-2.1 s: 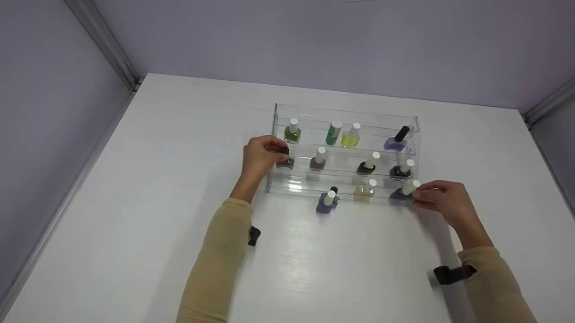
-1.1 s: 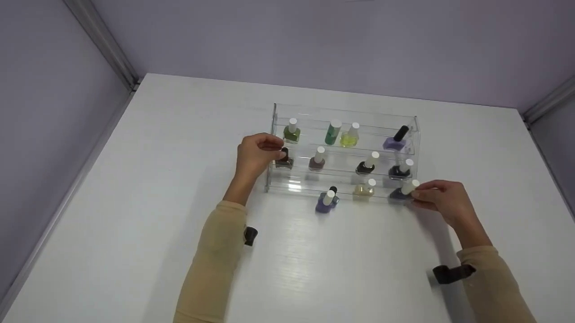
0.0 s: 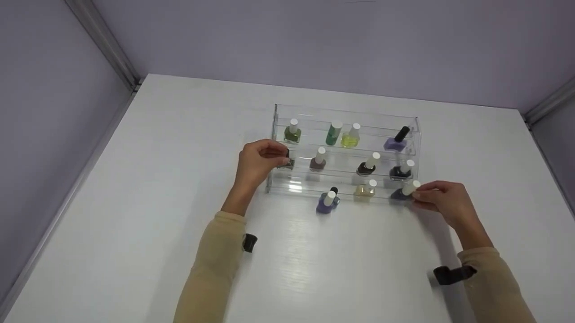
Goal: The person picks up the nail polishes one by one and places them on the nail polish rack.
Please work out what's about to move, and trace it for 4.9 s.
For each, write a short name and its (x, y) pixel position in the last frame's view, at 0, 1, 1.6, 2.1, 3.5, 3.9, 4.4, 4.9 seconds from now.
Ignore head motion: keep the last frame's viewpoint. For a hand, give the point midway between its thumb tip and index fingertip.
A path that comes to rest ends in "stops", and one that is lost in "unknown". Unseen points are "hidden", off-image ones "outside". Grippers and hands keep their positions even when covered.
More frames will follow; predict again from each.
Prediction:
left hand: (289, 154) (298, 173) (308, 181) (320, 188) (333, 194) stops

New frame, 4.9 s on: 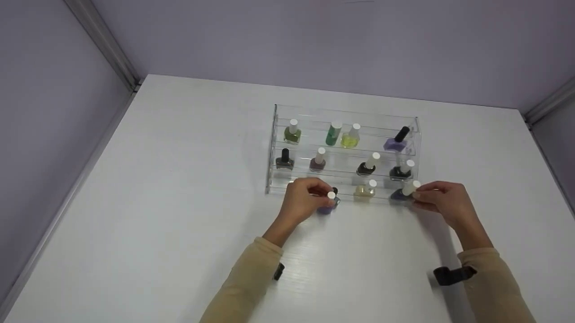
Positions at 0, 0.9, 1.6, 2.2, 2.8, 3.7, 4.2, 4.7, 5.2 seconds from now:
purple nail polish with white cap: (327, 204) (323, 202) (320, 199) (318, 189) (318, 181) stops
left hand: (333, 196) (330, 194) (325, 190) (322, 181) (323, 174) (321, 170) (320, 174) stops

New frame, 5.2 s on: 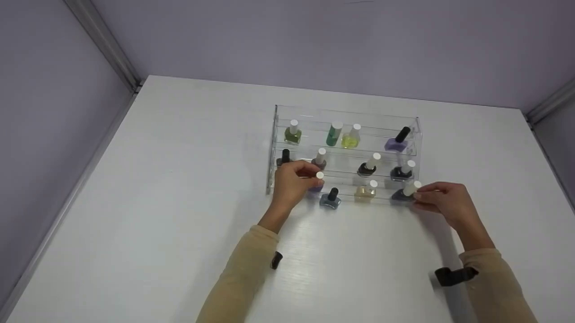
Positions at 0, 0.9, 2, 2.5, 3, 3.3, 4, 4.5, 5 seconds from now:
left hand: (321, 176) (316, 174) (316, 189) (327, 194) (332, 193) (333, 194) (338, 195) stops

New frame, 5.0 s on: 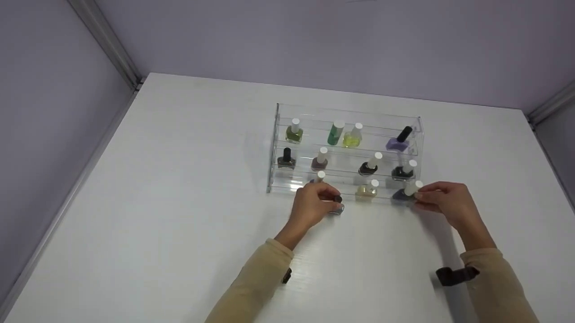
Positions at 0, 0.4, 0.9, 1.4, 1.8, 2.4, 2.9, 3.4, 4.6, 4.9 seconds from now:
blue-grey nail polish with black cap: (336, 205) (334, 206) (327, 207) (316, 205) (309, 202) (300, 194) (295, 188) (292, 178) (286, 178) (286, 179)
left hand: (340, 199) (339, 200) (332, 199) (321, 197) (312, 194) (303, 187) (297, 181) (294, 171) (287, 171) (287, 172)

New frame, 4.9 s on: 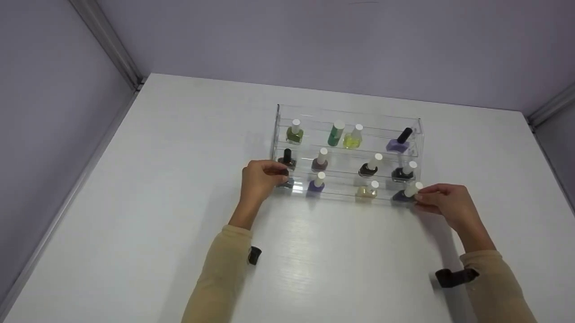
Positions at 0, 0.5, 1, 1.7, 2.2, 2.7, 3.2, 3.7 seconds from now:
left hand: (288, 173) (288, 174) (287, 174) (287, 174) (287, 174) (286, 174) (282, 175) (275, 177)

